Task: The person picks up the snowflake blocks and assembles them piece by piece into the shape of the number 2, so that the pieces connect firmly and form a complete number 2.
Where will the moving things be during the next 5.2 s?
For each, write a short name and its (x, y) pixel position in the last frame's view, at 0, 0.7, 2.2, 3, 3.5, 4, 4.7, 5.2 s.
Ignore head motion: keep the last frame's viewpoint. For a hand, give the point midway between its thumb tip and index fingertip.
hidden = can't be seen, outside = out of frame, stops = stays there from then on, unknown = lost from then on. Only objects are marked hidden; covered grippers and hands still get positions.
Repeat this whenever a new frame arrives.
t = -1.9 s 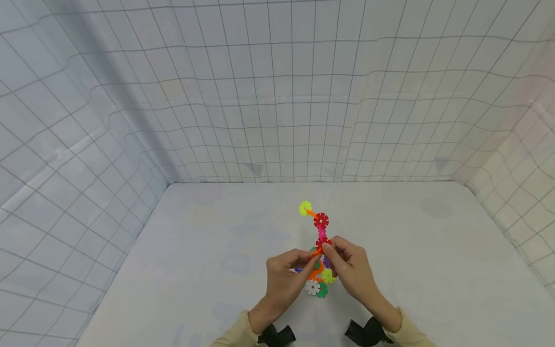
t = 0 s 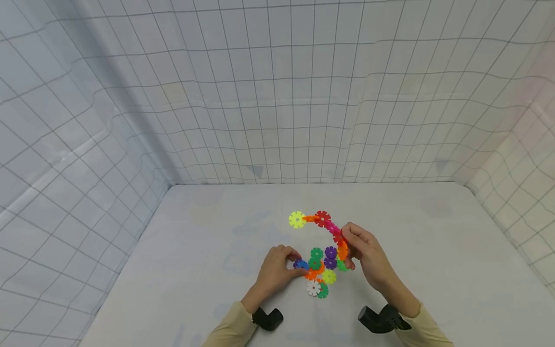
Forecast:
blue snowflake block: (303, 265) (299, 262) (299, 256) (317, 263) (318, 265) (322, 273) (323, 266) (319, 261)
left hand: (295, 265) (292, 262) (291, 256) (305, 263) (306, 265) (311, 273) (310, 268) (306, 259)

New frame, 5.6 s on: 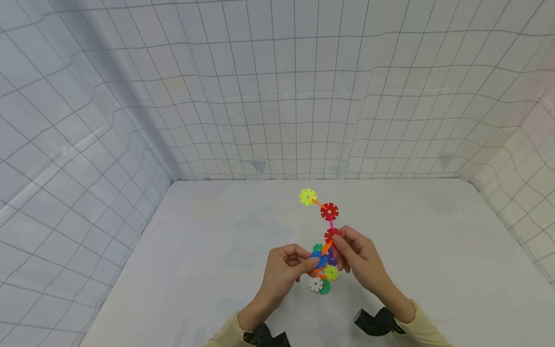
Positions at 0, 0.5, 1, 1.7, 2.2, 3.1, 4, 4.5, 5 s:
multicolored snowflake block chain: (331, 224) (329, 226) (319, 220) (324, 208) (326, 200) (328, 196) (320, 206) (314, 205) (314, 207)
blue snowflake block: (318, 260) (320, 261) (318, 255) (325, 241) (333, 230) (338, 229) (343, 239) (329, 236) (323, 239)
purple snowflake block: (301, 262) (301, 262) (301, 262) (301, 262) (300, 260) (307, 252) (311, 249) stops
left hand: (306, 259) (308, 261) (307, 257) (295, 242) (293, 260) (297, 253) (298, 252) stops
right hand: (325, 243) (323, 245) (321, 244) (318, 246) (326, 233) (332, 231) (336, 237) (323, 238) (318, 242)

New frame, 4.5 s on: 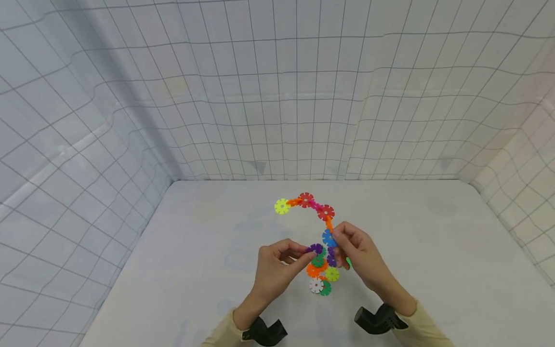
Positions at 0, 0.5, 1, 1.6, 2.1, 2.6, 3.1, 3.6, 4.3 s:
right hand: (324, 239) (320, 243) (319, 248) (316, 249) (318, 249) (320, 246) (319, 245) (323, 241) (323, 243)

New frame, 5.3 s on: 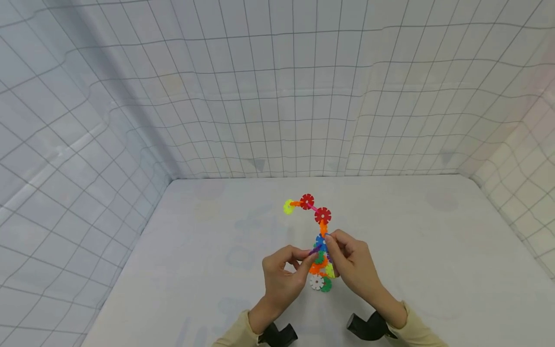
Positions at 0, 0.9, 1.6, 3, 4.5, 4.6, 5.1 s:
multicolored snowflake block chain: (315, 208) (342, 191) (343, 192) (323, 202) (313, 208) (314, 209) (319, 209)
blue snowflake block: (323, 242) (346, 224) (347, 224) (331, 234) (327, 239) stops
purple snowflake block: (315, 251) (311, 256) hidden (301, 263) stops
green snowflake block: (318, 258) (318, 258) (318, 256) (319, 245) stops
right hand: (316, 247) (340, 228) (341, 226) (325, 239) (321, 245) stops

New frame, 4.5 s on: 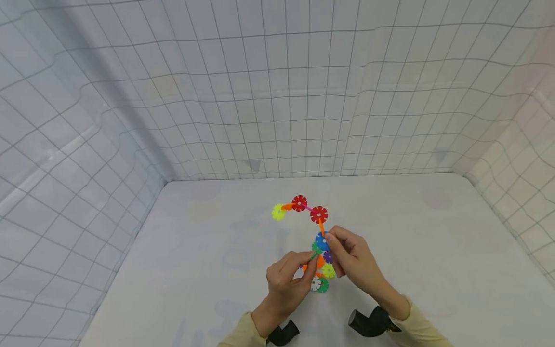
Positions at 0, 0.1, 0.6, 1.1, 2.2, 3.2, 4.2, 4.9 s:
multicolored snowflake block chain: (309, 208) (310, 209) (315, 209) (315, 209) (302, 201) (328, 183) (330, 188) (314, 195)
blue snowflake block: (323, 240) (322, 241) (324, 239) (323, 241) (317, 233) (343, 213) (347, 218) (335, 224)
green snowflake block: (317, 249) (316, 251) (316, 248) (316, 249) (312, 246) (337, 224) (345, 232) (332, 236)
white snowflake block: (316, 283) (316, 283) (316, 283) (316, 283) (316, 283) (310, 279) (324, 260) (323, 254)
left hand: (309, 257) (308, 257) (308, 254) (309, 255) (300, 249) (308, 283) (315, 259) (313, 256)
right hand: (317, 246) (316, 246) (318, 243) (318, 245) (309, 244) (335, 222) (340, 223) (328, 231)

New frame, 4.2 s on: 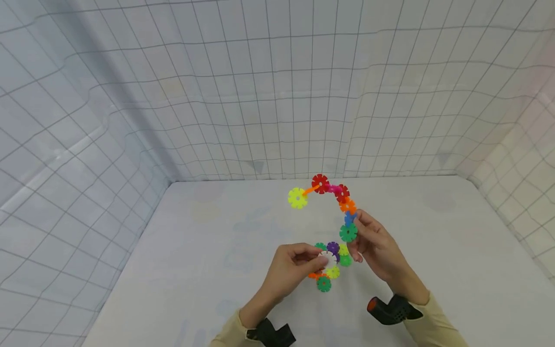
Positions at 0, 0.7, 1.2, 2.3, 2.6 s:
multicolored snowflake block chain: (333, 189) (317, 195) (322, 194) (314, 202) (313, 201)
blue snowflake block: (350, 219) (338, 224) (335, 228) stops
green snowflake block: (348, 232) (335, 236) (328, 239) stops
white snowflake block: (327, 260) (326, 254) (318, 251) (321, 257) (322, 254)
right hand: (343, 224) (331, 231) (326, 238) (327, 245) (328, 243)

